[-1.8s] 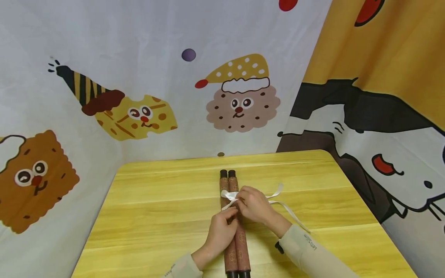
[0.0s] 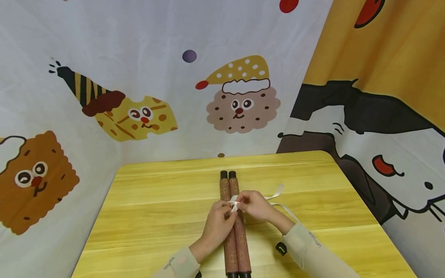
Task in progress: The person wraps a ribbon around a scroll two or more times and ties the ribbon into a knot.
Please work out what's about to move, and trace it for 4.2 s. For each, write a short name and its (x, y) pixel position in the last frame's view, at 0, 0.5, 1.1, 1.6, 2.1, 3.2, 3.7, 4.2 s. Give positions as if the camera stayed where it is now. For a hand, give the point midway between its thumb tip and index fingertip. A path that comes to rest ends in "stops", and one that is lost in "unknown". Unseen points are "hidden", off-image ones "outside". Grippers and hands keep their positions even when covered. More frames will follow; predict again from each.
white satin ribbon: (235, 204) (234, 206) (235, 209) (236, 212) (234, 214) (231, 213) stops
left hand: (237, 215) (234, 215) (229, 218) (221, 223) (207, 225) (181, 219) (175, 217) (168, 223)
right hand: (238, 206) (240, 207) (247, 208) (250, 209) (257, 218) (272, 210) (278, 209) (283, 209)

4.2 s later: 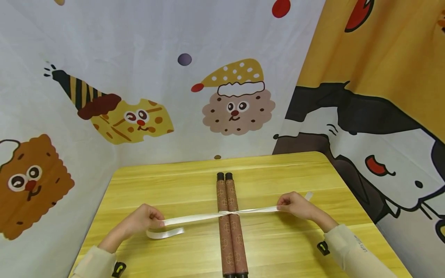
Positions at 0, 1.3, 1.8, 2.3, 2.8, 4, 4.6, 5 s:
left hand: (164, 225) (163, 225) (196, 213) (213, 219) (208, 231) (214, 208) (220, 199) (221, 198)

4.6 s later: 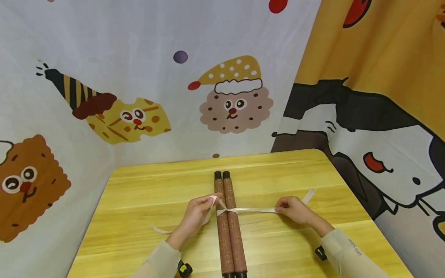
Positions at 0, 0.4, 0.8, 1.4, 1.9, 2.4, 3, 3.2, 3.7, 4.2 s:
right hand: (277, 211) (278, 209) (292, 193) (314, 197) (312, 197) (305, 186) (280, 179) (268, 180) (237, 192) (219, 195)

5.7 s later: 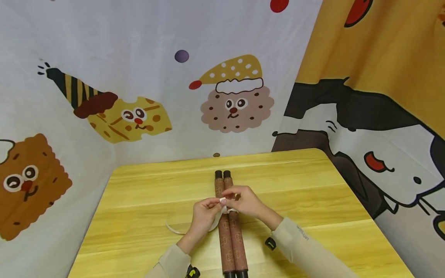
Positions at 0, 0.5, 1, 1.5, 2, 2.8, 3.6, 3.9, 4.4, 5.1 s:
left hand: (225, 203) (225, 205) (213, 200) (219, 200) (216, 204) (207, 209) (230, 236) (240, 239) (250, 237) (228, 219)

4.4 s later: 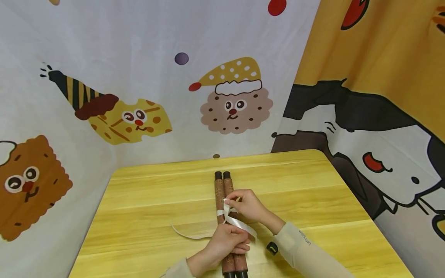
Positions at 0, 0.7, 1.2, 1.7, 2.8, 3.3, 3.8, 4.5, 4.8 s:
left hand: (250, 238) (228, 219) (227, 206) (229, 209) (226, 210) (226, 211) (224, 209) stops
right hand: (226, 203) (227, 204) (226, 205) (225, 206) (237, 233) (250, 233) (267, 230) (288, 226) (296, 224)

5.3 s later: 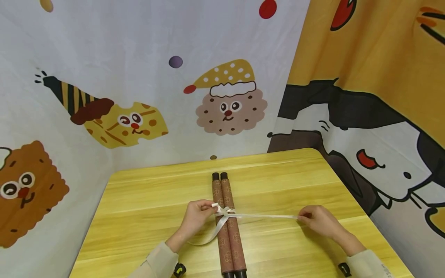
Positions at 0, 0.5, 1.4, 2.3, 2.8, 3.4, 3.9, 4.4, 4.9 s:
right hand: (300, 220) (301, 217) (259, 224) (233, 223) (239, 220) (242, 215) (244, 212) (242, 209) (238, 206)

